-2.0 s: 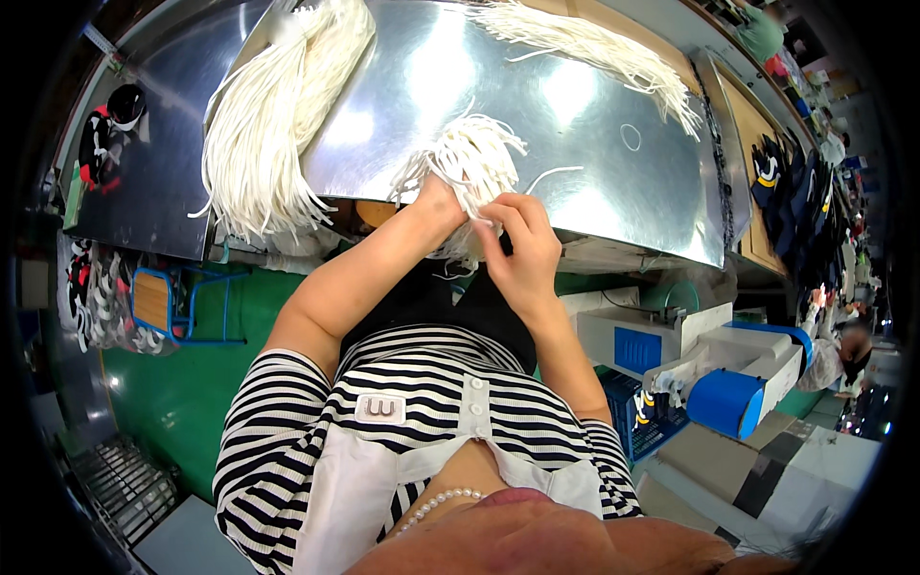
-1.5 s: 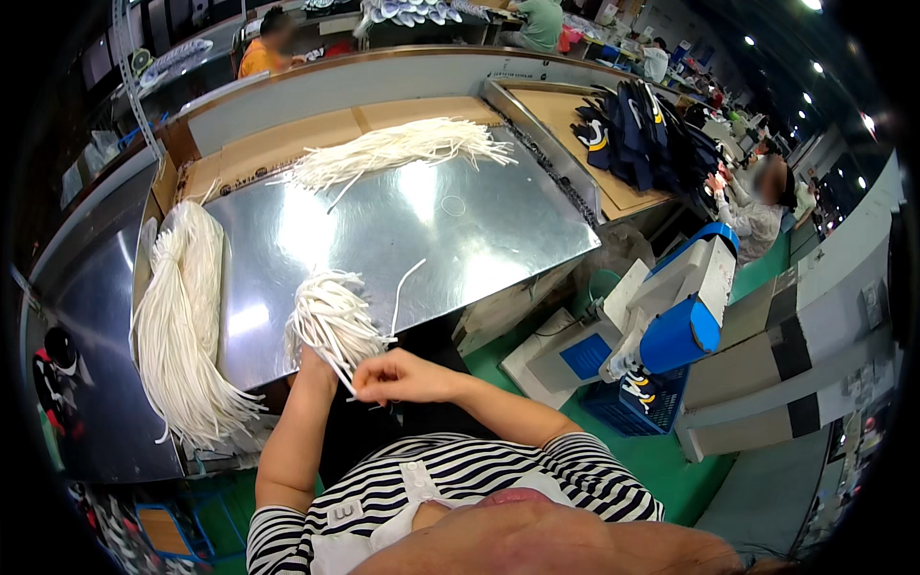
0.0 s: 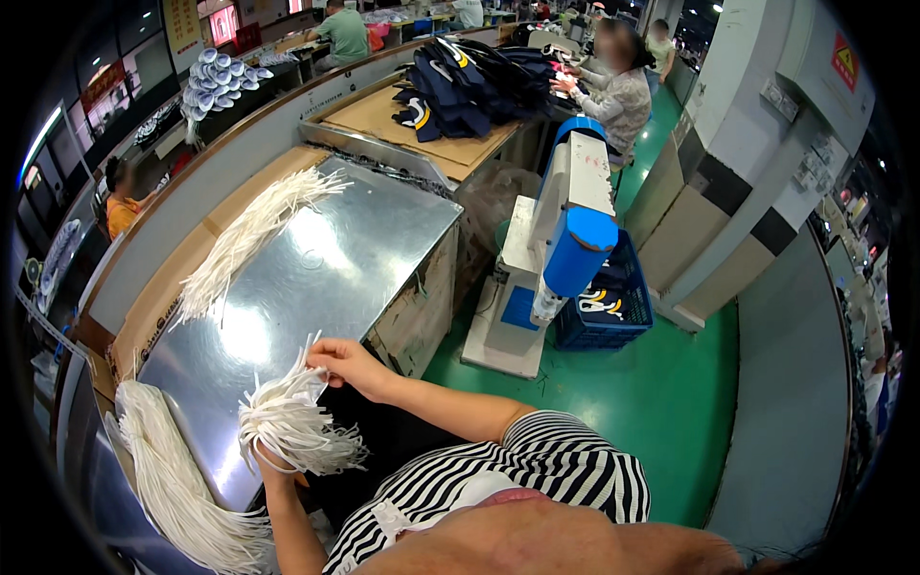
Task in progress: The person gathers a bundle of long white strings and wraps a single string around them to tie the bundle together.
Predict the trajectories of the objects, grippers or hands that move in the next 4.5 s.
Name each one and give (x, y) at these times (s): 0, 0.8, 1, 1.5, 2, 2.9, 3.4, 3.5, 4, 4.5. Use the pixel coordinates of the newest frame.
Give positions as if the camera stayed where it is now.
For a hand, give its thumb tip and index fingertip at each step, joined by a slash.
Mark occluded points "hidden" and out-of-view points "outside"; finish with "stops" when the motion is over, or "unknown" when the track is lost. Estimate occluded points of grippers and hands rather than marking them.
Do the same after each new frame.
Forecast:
bundle of white strings: (293, 423) (304, 428) (307, 432) (296, 427) (300, 439) (292, 446) (294, 443) (297, 442) (291, 451) (300, 428)
left hand: (299, 426)/(288, 410) (310, 435)/(297, 417) (315, 437)/(305, 419) (276, 421)/(279, 404) (277, 427)/(284, 412) (255, 434)/(271, 417) (269, 434)/(281, 411) (277, 433)/(291, 414) (276, 443)/(283, 425) (309, 431)/(301, 407)
right hand: (316, 360)/(304, 363) (312, 352)/(306, 355) (320, 345)/(315, 352) (304, 387)/(299, 387) (321, 360)/(310, 361) (338, 414)/(340, 417) (334, 422)/(332, 426) (319, 393)/(306, 381) (321, 347)/(309, 346) (322, 347)/(313, 348)

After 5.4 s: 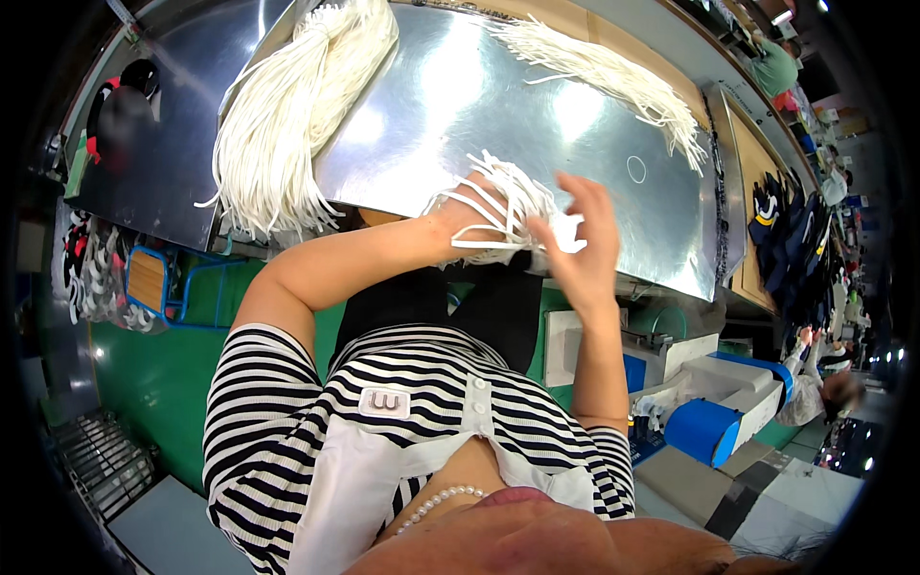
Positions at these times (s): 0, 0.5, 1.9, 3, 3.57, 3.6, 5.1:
bundle of white strings: (506, 208) (495, 195) (515, 212) (511, 208) (501, 215) (502, 214) (484, 224)
left hand: (525, 229)/(538, 211) (512, 194)/(508, 184) (520, 200)/(520, 192) (532, 204)/(534, 186) (524, 176)/(536, 189) (523, 176)/(536, 189) (513, 215)/(526, 192)
right hand: (538, 217)/(561, 183) (600, 241)/(594, 236) (635, 238)/(631, 234) (598, 230)/(606, 212) (595, 203)/(590, 191) (596, 203)/(590, 191) (602, 218)/(588, 208)

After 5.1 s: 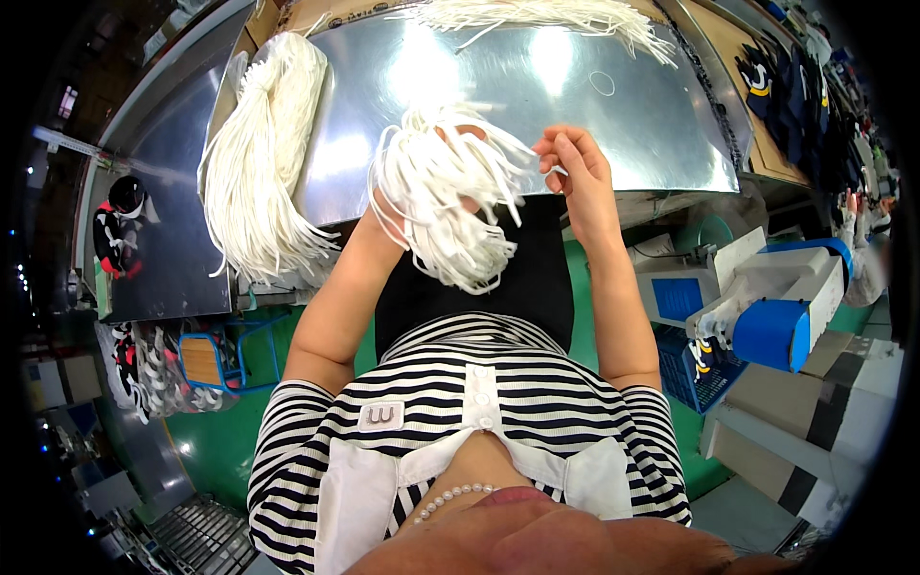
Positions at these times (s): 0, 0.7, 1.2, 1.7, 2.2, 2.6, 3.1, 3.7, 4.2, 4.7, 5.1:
bundle of white strings: (446, 190) (446, 181) (474, 182) (480, 187) (476, 197) (467, 194) (465, 193) (461, 198) (473, 205) (464, 205) (448, 209)
left hand: (467, 170)/(476, 144) (468, 200)/(477, 169) (499, 196)/(503, 170) (493, 198)/(492, 181) (496, 206)/(491, 187) (489, 203)/(485, 183) (481, 199)/(489, 167) (482, 200)/(488, 184) (492, 208)/(496, 193) (474, 195)/(472, 181) (472, 200)/(477, 172)
right hand: (562, 136)/(547, 133) (551, 191)/(545, 176) (503, 175)/(506, 151) (540, 145)/(521, 141) (549, 125)/(544, 125) (553, 134)/(554, 137) (569, 217)/(568, 230) (538, 292)/(536, 290) (530, 206)/(541, 177) (568, 192)/(563, 194) (527, 278)/(529, 275)

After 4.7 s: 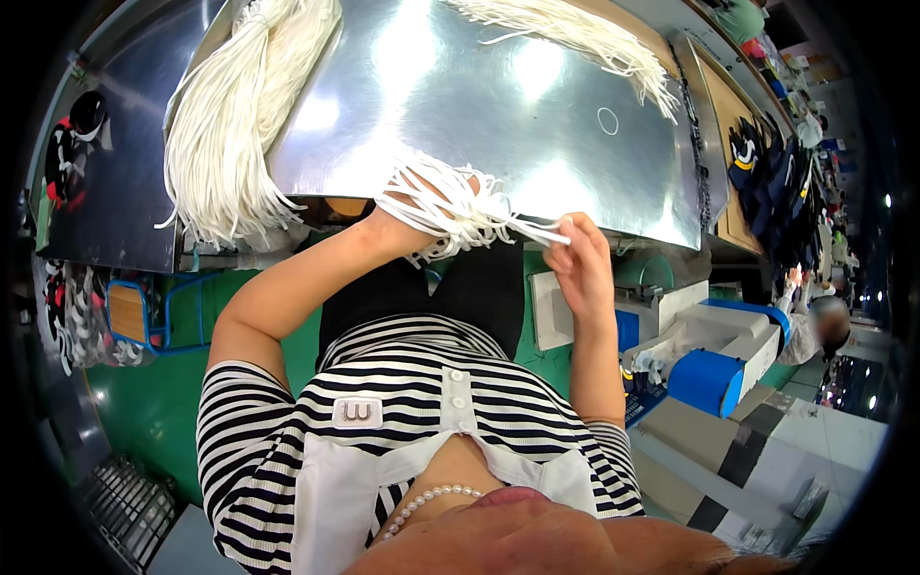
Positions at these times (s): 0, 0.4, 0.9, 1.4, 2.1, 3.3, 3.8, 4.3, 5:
bundle of white strings: (454, 210) (439, 211) (453, 232) (453, 223) (455, 232) (449, 238) (450, 205) (430, 209) (430, 211)
left hand: (468, 202)/(468, 188) (466, 208)/(480, 181) (483, 248)/(489, 237) (477, 229)/(472, 218) (482, 245)/(475, 234) (484, 244)/(480, 227) (441, 185)/(461, 182) (440, 163)/(457, 174) (432, 167)/(463, 176)
right hand: (566, 226)/(559, 226) (499, 295)/(501, 293) (494, 236)/(497, 211) (598, 214)/(590, 192) (536, 171)/(539, 160) (566, 196)/(557, 194) (533, 201)/(549, 157) (540, 176)/(526, 169) (529, 185)/(511, 186)

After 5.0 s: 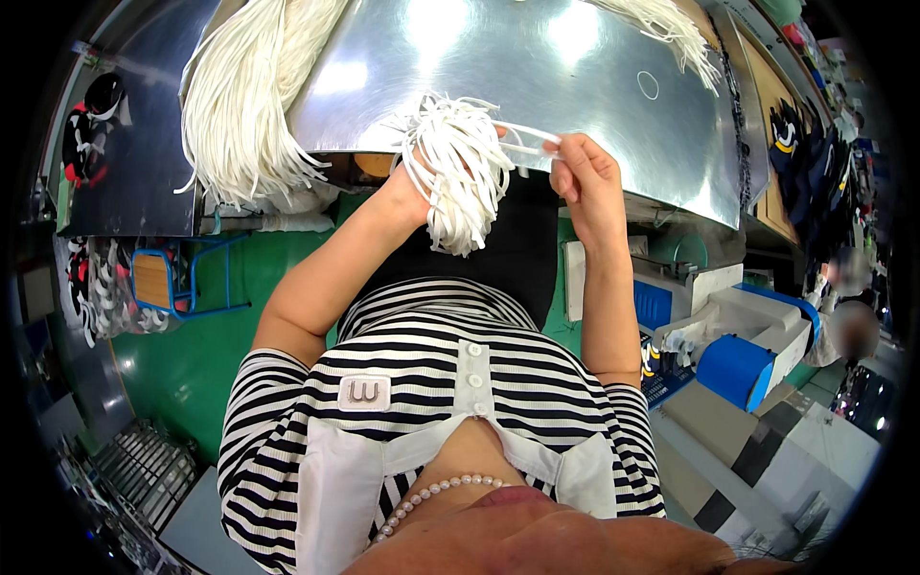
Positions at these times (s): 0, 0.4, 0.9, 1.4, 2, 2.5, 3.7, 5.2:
bundle of white strings: (460, 167) (450, 160) (426, 156) (474, 134) (503, 179) (510, 192) (503, 184) (500, 178)
left hand: (463, 120)/(496, 131) (448, 113)/(480, 119) (422, 99)/(456, 99) (512, 178)/(519, 171) (528, 229)/(529, 203) (528, 244)/(535, 211) (525, 199)/(531, 178) (507, 190)/(509, 177)
right hand: (567, 142)/(548, 142) (492, 184)/(499, 161) (564, 158)/(562, 154) (538, 151)/(529, 137) (605, 156)/(585, 150) (680, 169)/(663, 146) (552, 186)/(554, 163) (586, 206)/(587, 186)

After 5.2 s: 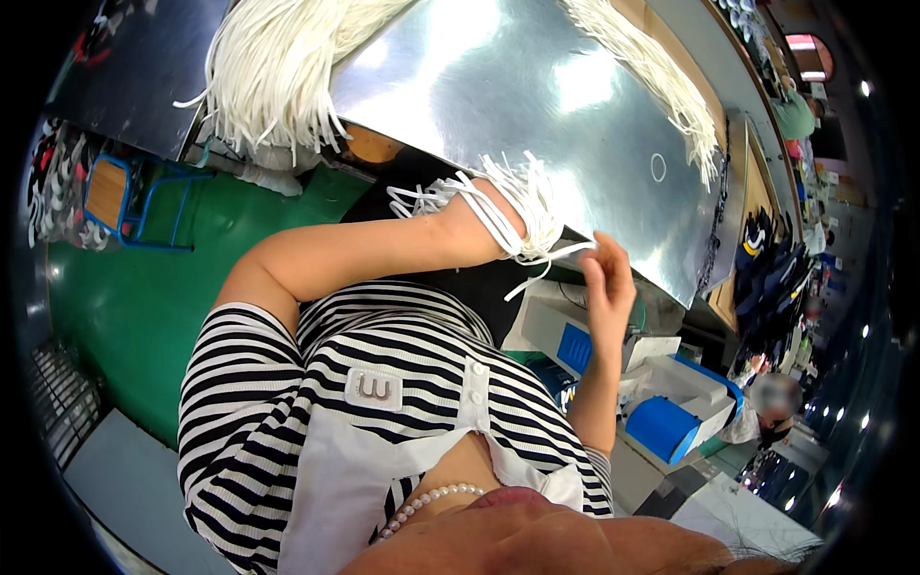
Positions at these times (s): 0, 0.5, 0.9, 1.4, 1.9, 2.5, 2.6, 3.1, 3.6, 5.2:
bundle of white strings: (517, 211) (517, 227) (519, 226) (513, 220) (509, 207) (498, 240) (486, 230) (474, 198) (482, 206) (464, 203)
left hand: (522, 226)/(525, 213) (537, 233)/(531, 216) (530, 233)/(555, 192) (523, 195)/(534, 205) (514, 186)/(529, 201) (496, 270)/(513, 240) (494, 243)/(506, 223) (485, 161)/(508, 176) (495, 168)/(515, 183) (492, 158)/(501, 164)
right hand: (587, 261)/(591, 243) (640, 248)/(637, 241) (592, 227)/(585, 217) (621, 213)/(621, 198) (609, 221)/(601, 202) (571, 205)/(558, 203) (587, 209)/(575, 206) (629, 225)/(624, 215) (595, 213)/(587, 201) (633, 157)/(638, 158)

